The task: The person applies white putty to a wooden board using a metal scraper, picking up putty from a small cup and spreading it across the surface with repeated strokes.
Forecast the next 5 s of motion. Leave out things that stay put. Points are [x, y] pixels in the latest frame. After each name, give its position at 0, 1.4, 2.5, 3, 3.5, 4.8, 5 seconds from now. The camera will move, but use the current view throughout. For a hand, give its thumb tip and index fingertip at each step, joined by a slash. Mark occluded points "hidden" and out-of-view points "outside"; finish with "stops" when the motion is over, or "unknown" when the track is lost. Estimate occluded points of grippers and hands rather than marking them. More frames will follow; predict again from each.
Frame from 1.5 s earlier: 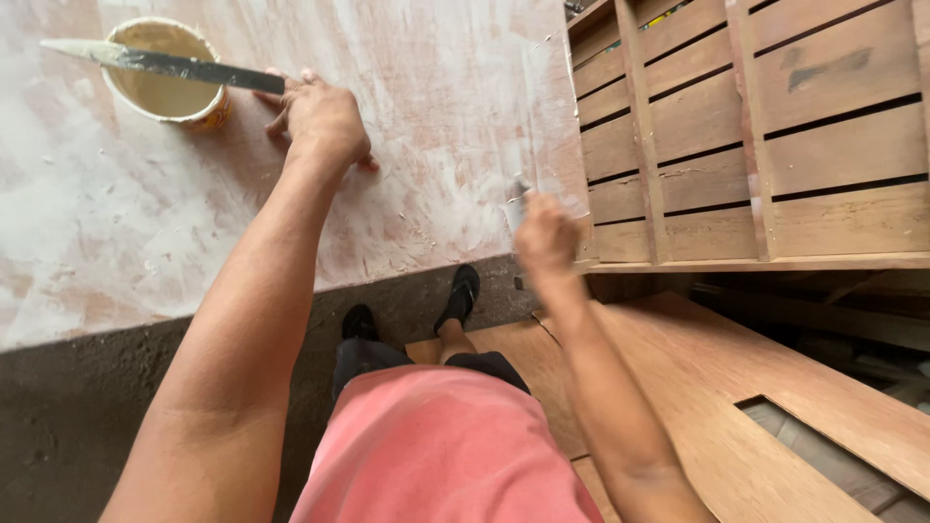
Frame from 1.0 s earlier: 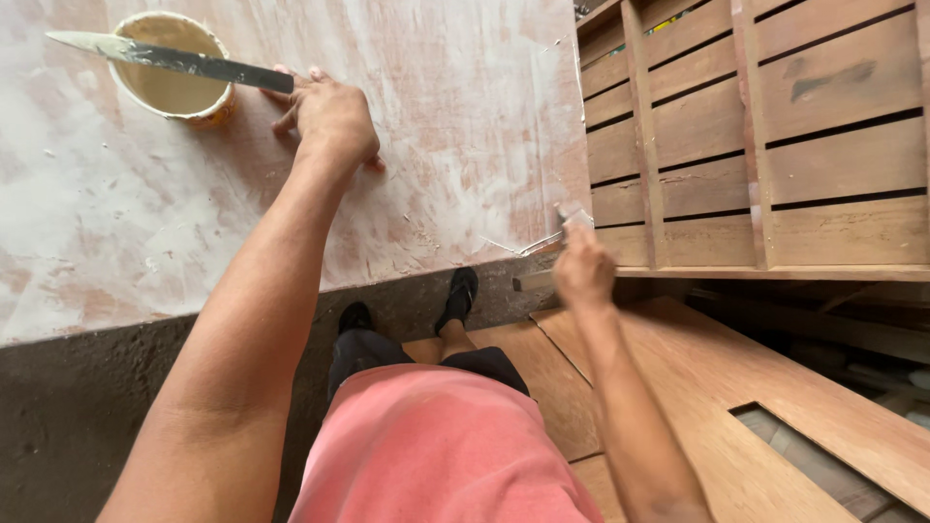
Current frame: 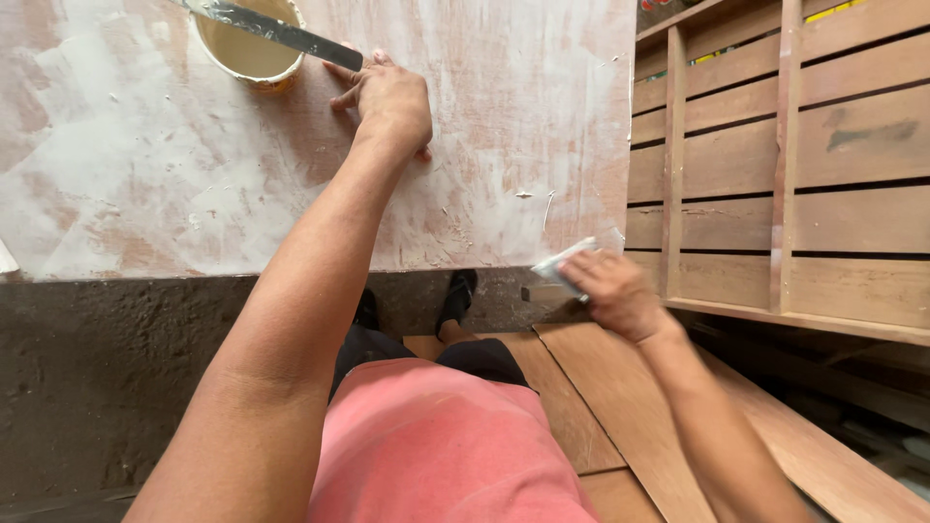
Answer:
dark metal scraper: [568, 267] [612, 216] [622, 54] [499, 187] [521, 77] [677, 74] [676, 73]
left hand: [415, 151]/[392, 70] [441, 157]/[353, 77] [431, 164]/[365, 87] [384, 181]/[354, 83] [386, 175]/[355, 69] [449, 166]/[385, 97] [453, 163]/[390, 95]
right hand: [571, 272]/[558, 257] [632, 214]/[598, 222] [625, 60]/[609, 57] [515, 171]/[506, 176] [540, 87]/[519, 89] [677, 76]/[666, 63] [704, 69]/[684, 49]

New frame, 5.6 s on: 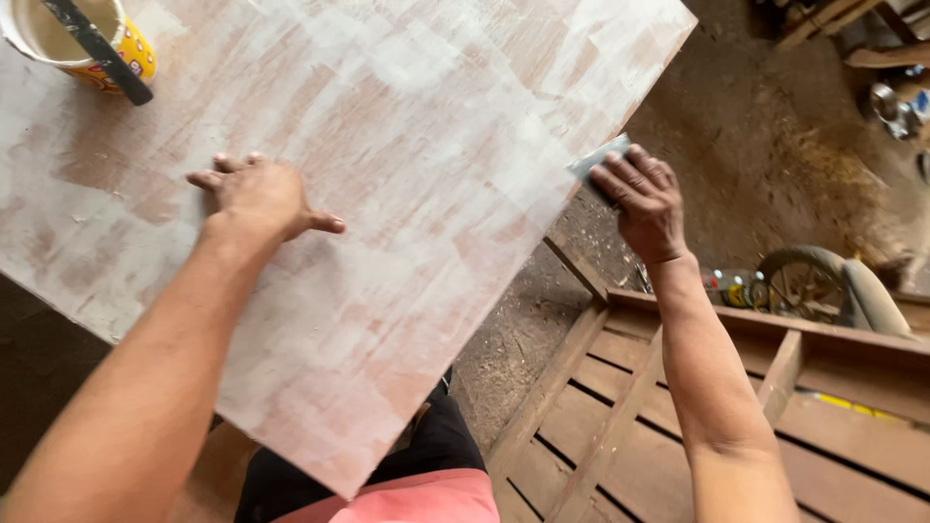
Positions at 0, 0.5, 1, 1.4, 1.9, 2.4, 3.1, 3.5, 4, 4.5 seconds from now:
dark metal scraper: [603, 167] [606, 153] [583, 185] [556, 221] [576, 184] [656, 107] [646, 229] [691, 182] [642, 146] [606, 152]
left hand: [342, 228]/[271, 170] [358, 238]/[254, 164] [358, 240]/[260, 169] [363, 242]/[267, 169] [361, 249]/[267, 177] [365, 246]/[276, 175] [368, 253]/[281, 182] [408, 241]/[329, 183] [443, 198]/[353, 127] [442, 192]/[355, 121]
right hand: [610, 188]/[590, 175] [626, 164]/[608, 151] [594, 182]/[568, 182] [578, 214]/[565, 203] [607, 165]/[595, 167] [654, 131]/[639, 129] [676, 234]/[663, 218] [694, 192]/[698, 169] [649, 157]/[633, 145] [621, 156]/[599, 137]

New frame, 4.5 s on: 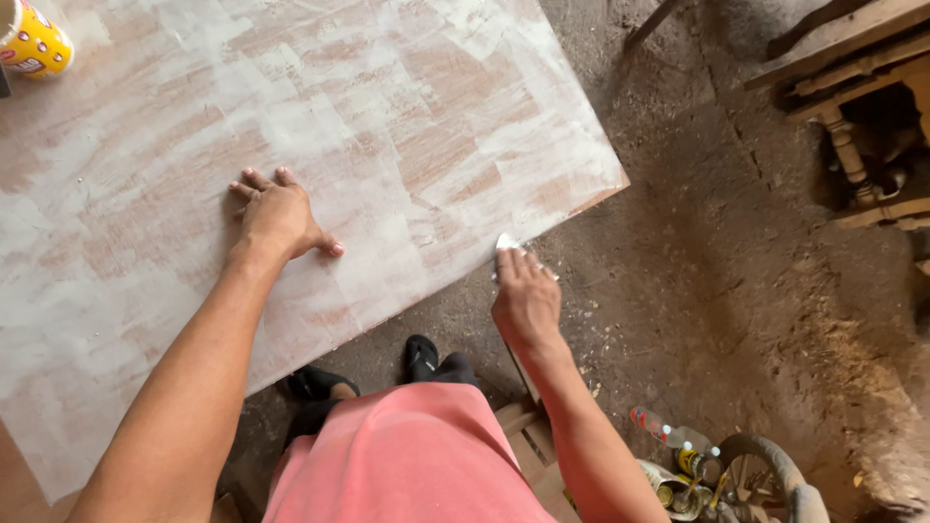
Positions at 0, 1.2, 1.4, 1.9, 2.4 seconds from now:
dark metal scraper: [510, 254] [592, 216] [583, 244] [631, 207] [599, 215]
left hand: [343, 253]/[275, 166] [344, 271]/[284, 183] [344, 271]/[284, 186] [342, 271]/[282, 184] [340, 262]/[279, 172]
right hand: [523, 263]/[507, 238] [595, 222]/[582, 219] [582, 243]/[573, 243] [625, 220]/[611, 211] [599, 216]/[586, 209]

